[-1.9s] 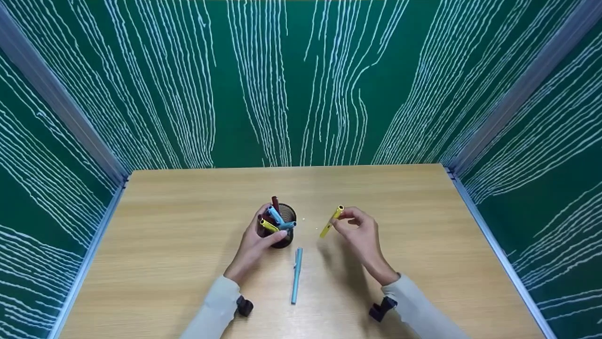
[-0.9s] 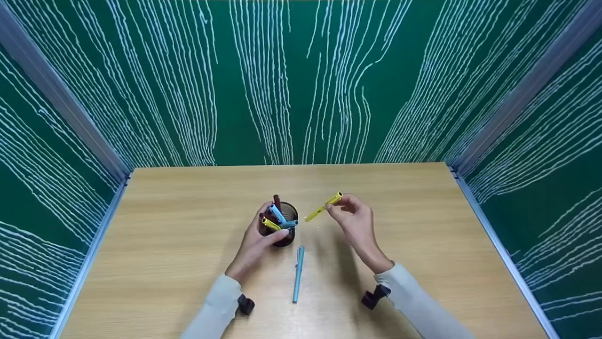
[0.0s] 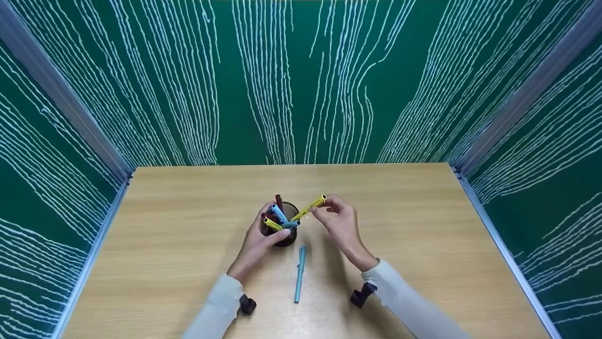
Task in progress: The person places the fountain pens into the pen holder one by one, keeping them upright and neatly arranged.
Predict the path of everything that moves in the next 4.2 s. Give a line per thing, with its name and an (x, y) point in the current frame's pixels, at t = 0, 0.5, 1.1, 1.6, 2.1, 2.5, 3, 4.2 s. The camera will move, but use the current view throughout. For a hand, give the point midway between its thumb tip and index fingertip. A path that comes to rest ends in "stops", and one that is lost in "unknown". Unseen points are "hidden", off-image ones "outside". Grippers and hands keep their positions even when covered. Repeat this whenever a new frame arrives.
yellow fountain pen: (309, 209) (304, 211) (302, 211) (290, 209) stops
right hand: (326, 204) (320, 207) (318, 208) (321, 212) (321, 225) (321, 238) (321, 251) (311, 256)

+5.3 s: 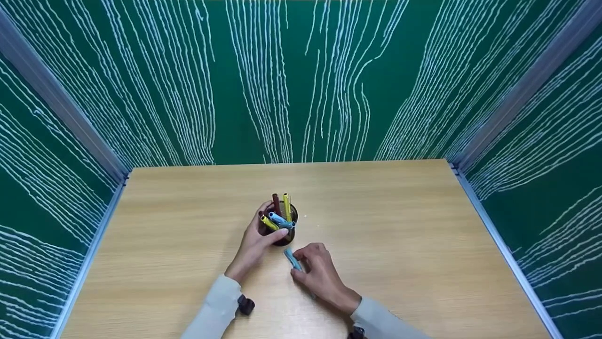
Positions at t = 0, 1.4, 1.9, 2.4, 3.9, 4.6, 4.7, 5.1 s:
light blue fountain pen: (300, 271) (306, 267) (319, 257) (324, 247) (324, 222) (318, 213) (317, 211) (312, 205)
right hand: (305, 262) (314, 264) (326, 255) (333, 244) (336, 215) (333, 204) (332, 203) (329, 198)

